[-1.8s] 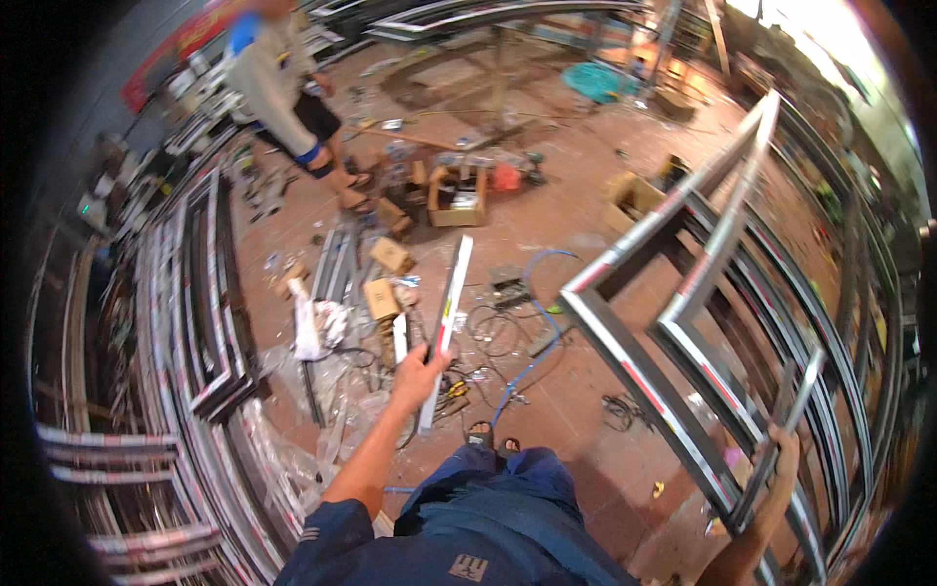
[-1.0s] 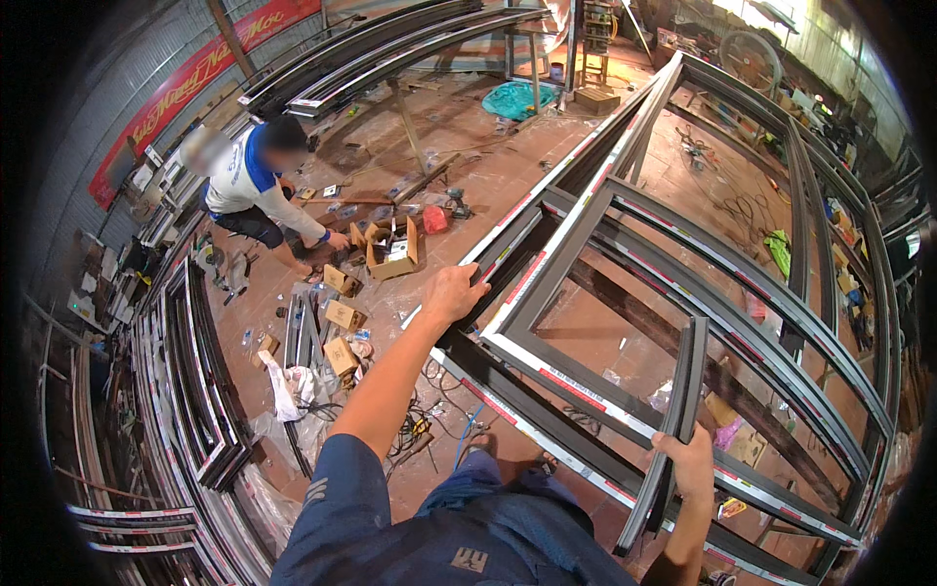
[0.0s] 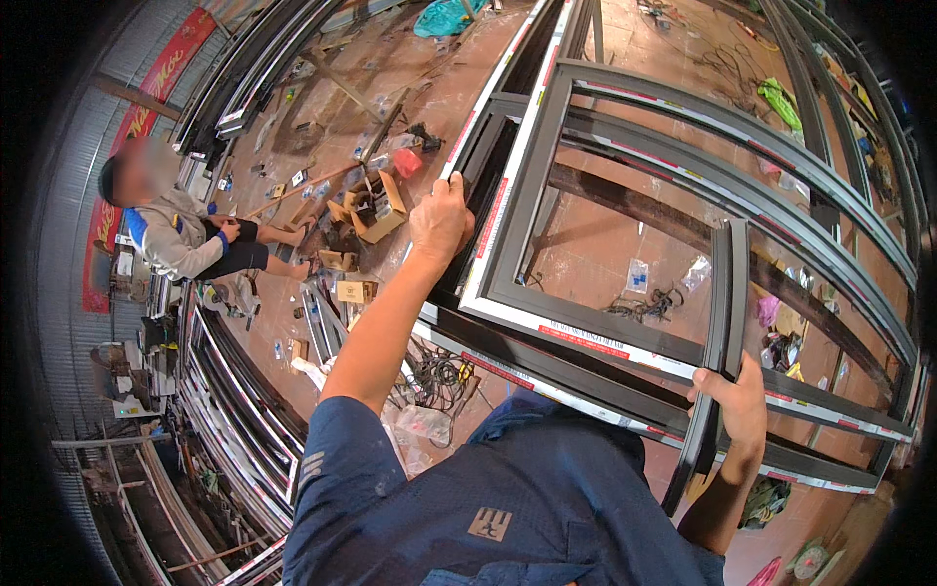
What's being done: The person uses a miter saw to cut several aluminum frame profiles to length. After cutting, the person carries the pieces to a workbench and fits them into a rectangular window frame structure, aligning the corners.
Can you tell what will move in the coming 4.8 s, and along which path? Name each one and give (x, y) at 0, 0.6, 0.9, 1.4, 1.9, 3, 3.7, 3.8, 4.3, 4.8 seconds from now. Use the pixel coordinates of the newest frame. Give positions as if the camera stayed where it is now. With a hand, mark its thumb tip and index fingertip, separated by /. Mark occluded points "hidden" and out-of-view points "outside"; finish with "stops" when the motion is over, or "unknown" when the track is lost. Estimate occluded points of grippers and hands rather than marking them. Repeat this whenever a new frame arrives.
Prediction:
short dark aluminum profile with white tape: (454, 198) (421, 181) (599, 240) (613, 304) (650, 290) (644, 297) (645, 288) (644, 288) (614, 321) (704, 231)
short dark aluminum profile with white tape: (723, 359) (722, 336) (681, 275) (670, 241) (448, 188) (455, 187) (443, 188) (420, 187) (654, 235) (701, 239)
short dark aluminum profile with red label: (709, 352) (750, 323) (714, 263) (685, 271) (673, 284) (675, 288) (680, 283) (681, 280) (671, 266) (673, 267)
left hand: (459, 206)/(454, 176) (429, 183)/(431, 165) (611, 233)/(606, 193) (671, 272)/(652, 246) (458, 185)/(449, 160) (461, 200)/(451, 177) (447, 187)/(440, 161) (432, 176)/(428, 159) (657, 245)/(658, 199) (697, 257)/(685, 253)
right hand: (700, 374)/(708, 365) (726, 334)/(716, 326) (718, 246)/(673, 255) (697, 240)/(660, 238) (683, 241)/(651, 246) (685, 242)/(653, 248) (705, 241)/(658, 240) (705, 239)/(660, 240) (713, 244)/(668, 227) (700, 242)/(685, 240)

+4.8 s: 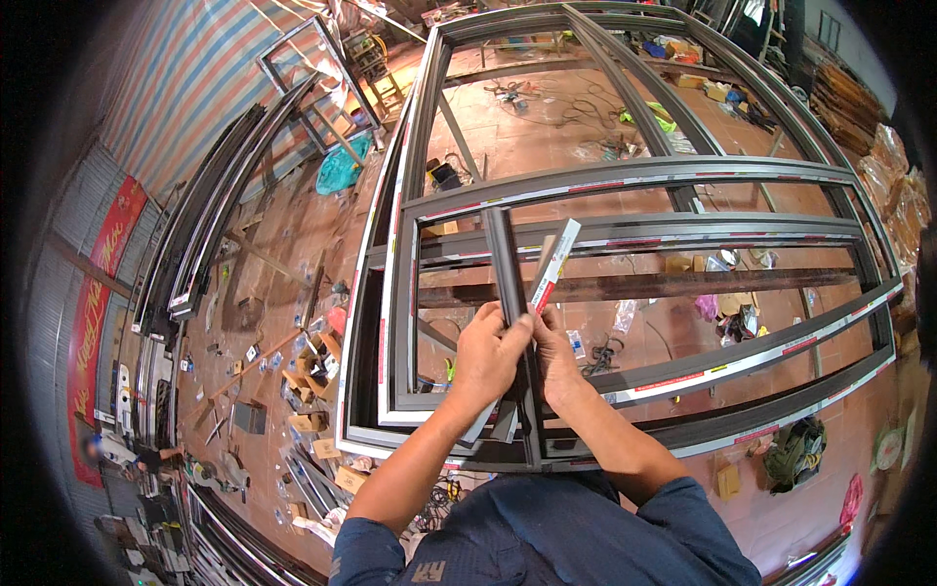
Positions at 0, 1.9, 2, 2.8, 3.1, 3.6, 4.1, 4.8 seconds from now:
short dark aluminum profile with white tape: (536, 293) (531, 360) (531, 359) (452, 289) (390, 278) (513, 286) (514, 303) (427, 281)
short dark aluminum profile with white tape: (536, 300) (521, 358) (521, 357) (487, 329) (415, 301) (532, 298) (530, 309) (453, 291)
short dark aluminum profile with red label: (517, 334) (364, 330) (364, 329) (301, 331) (283, 339) (414, 319) (425, 303) (313, 309)
left hand: (522, 318)/(520, 319) (373, 330)/(360, 323) (372, 330)/(360, 322) (291, 307)/(304, 297) (284, 329)/(293, 309) (418, 286)/(400, 268) (430, 265)/(418, 266) (315, 278)/(316, 267)
right hand: (531, 304)/(527, 307) (528, 321)/(528, 322) (527, 321)/(527, 322) (492, 315)/(452, 292) (392, 313)/(385, 286) (527, 264)/(503, 248) (527, 267)/(505, 258) (430, 282)/(417, 240)

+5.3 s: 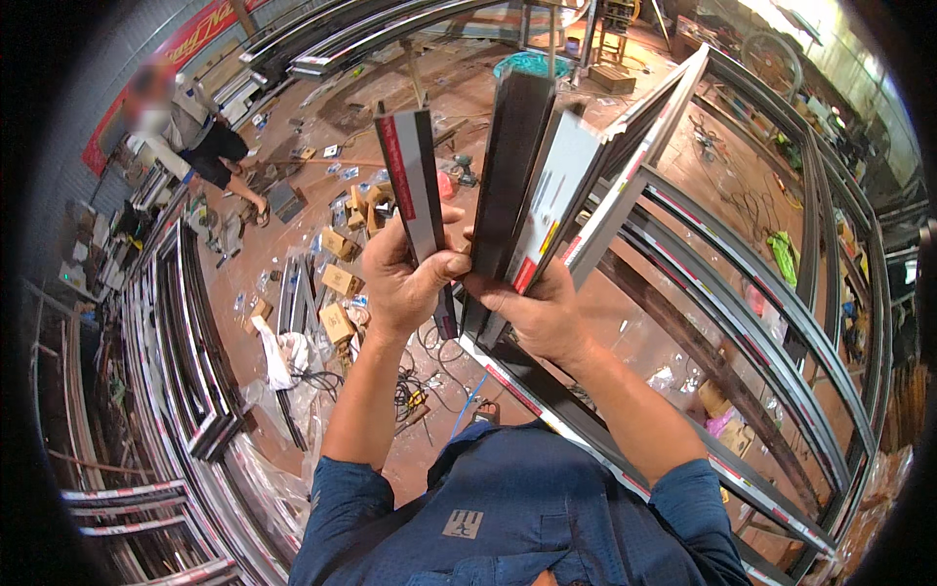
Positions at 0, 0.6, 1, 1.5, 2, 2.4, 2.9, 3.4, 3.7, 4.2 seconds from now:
short dark aluminum profile with white tape: (502, 198) (480, 254) (475, 267) (501, 264) (515, 295) (560, 312) (617, 324) (628, 328) (636, 324) (640, 326)
short dark aluminum profile with white tape: (545, 220) (516, 265) (502, 297) (533, 289) (537, 319) (580, 333) (625, 345) (636, 348) (644, 344) (649, 346)
short dark aluminum profile with red label: (420, 212) (442, 266) (441, 263) (468, 264) (484, 290) (540, 294) (599, 299) (618, 304) (625, 299) (629, 301)
left hand: (470, 259)/(449, 217) (463, 309)/(459, 265) (463, 325)/(463, 289) (476, 344)/(481, 286) (475, 355)/(487, 305) (479, 359)/(491, 315) (486, 362)/(490, 323) stops
right hand: (476, 290)/(469, 240) (461, 333)/(453, 305) (453, 347)/(449, 328) (465, 351)/(462, 327) (473, 368)/(470, 339) (511, 377)/(494, 363) (526, 388)/(517, 375) (532, 386)/(521, 375) (536, 387)/(524, 377) (546, 385)/(532, 376)

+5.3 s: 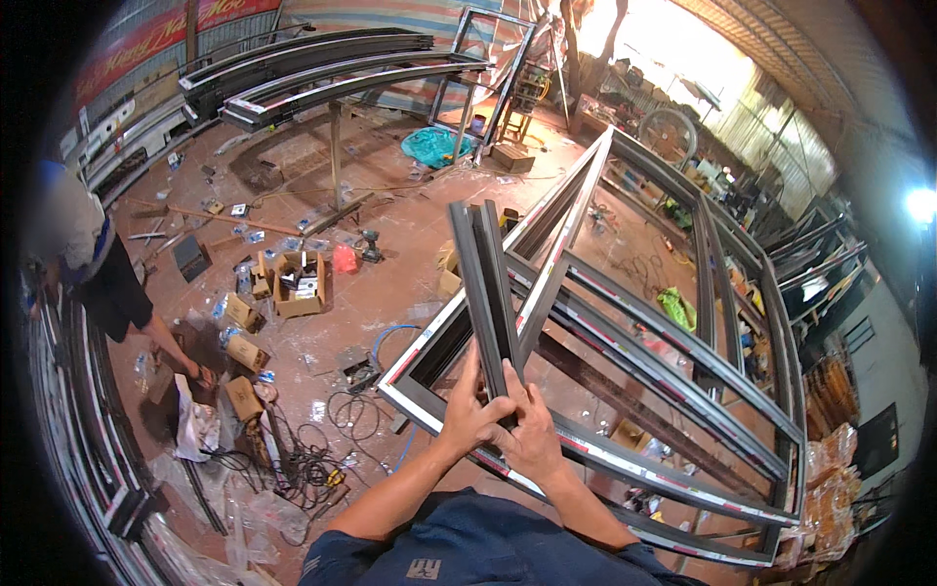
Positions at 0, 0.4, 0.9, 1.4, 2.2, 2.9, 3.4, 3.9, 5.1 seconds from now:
short dark aluminum profile with white tape: (493, 300) (557, 342) (675, 394) (670, 392) stops
short dark aluminum profile with white tape: (505, 300) (544, 343) (669, 390) (665, 390) stops
short dark aluminum profile with red label: (477, 305) (500, 346) (449, 323) (450, 316) (456, 315) (464, 313) (459, 310) (457, 303) (449, 313)
left hand: (511, 388)/(490, 341) (521, 389)/(522, 360) (440, 348)/(433, 316) (441, 336)/(443, 305) (455, 336)/(450, 309) (453, 325)/(444, 305) (444, 333)/(442, 305) (443, 328)/(451, 302) (447, 342)/(423, 301)
right hand: (478, 435)/(510, 364) (522, 430)/(567, 359) (650, 426)/(652, 410) (650, 430)/(646, 412) (648, 432)/(643, 409) (648, 432)/(643, 405) (649, 433)/(643, 408) stops

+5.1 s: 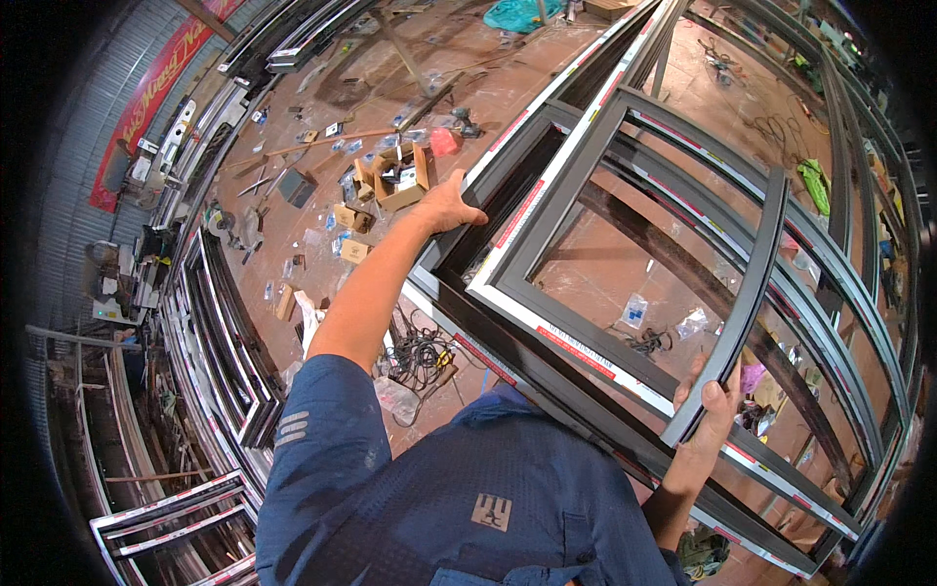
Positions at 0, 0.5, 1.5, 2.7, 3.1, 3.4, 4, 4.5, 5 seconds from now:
short dark aluminum profile with white tape: (751, 312) (751, 314) (755, 316) (786, 229) (761, 306) (759, 330) outside (732, 583) (790, 563)
short dark aluminum profile with white tape: (742, 308) (742, 309) (747, 311) (780, 228) (756, 303) (755, 325) outside (736, 573) (803, 541)
short dark aluminum profile with red label: (483, 188) (489, 189) (503, 171) (489, 195) (489, 195) (489, 195) hidden hidden hidden
left hand: (484, 221)/(461, 178) (481, 214)/(468, 166) (509, 169)/(471, 175) (495, 201)/(500, 166) (490, 210)/(490, 166) (499, 204)/(493, 166) (576, 190)/(580, 143) (695, 581)/(719, 561) (781, 563)/(781, 556)
right hand: (712, 380)/(721, 335) (713, 382)/(721, 338) (714, 387)/(716, 348) (727, 389)/(755, 352) (722, 384)/(735, 359) (720, 390)/(723, 371) outside outside/(712, 580) (760, 570)/(761, 566)

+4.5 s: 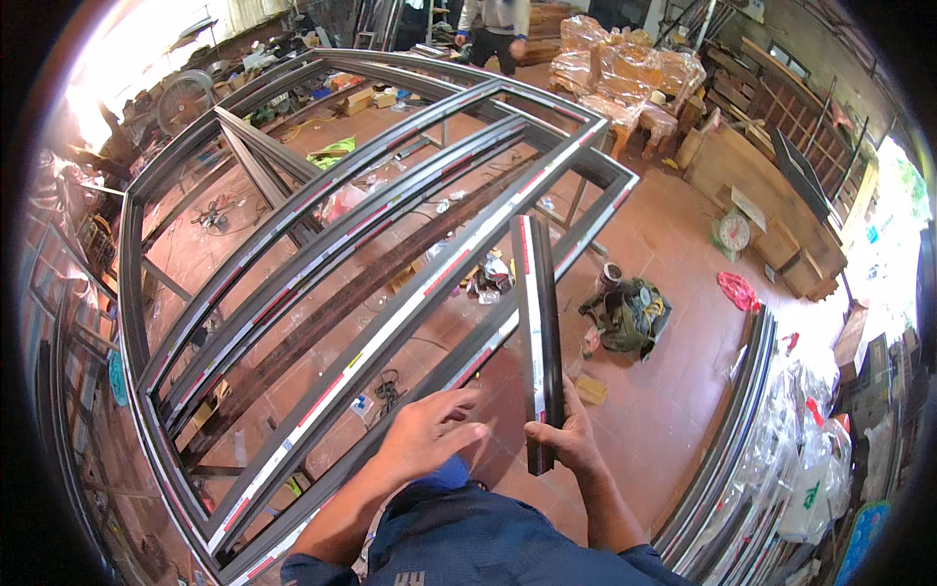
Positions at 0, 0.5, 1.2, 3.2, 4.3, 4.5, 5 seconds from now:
short dark aluminum profile with white tape: (548, 344) (566, 241) (567, 158) (535, 141) (578, 119) (566, 151) (557, 154)
short dark aluminum profile with white tape: (531, 344) (528, 237) (383, 332) (241, 428) (330, 334) (340, 322) (345, 320)
left hand: (485, 430)/(475, 394) (547, 266)/(543, 266) (417, 340)/(400, 338) (263, 452)/(245, 443) (340, 330)/(355, 339) (351, 319)/(366, 332) (355, 317)/(368, 330)
right hand: (526, 429)/(546, 370) (558, 293)/(563, 286) (552, 171)/(548, 175) (537, 179)/(534, 176) (568, 114)/(569, 99) (554, 146)/(550, 123) (552, 155)/(542, 134)

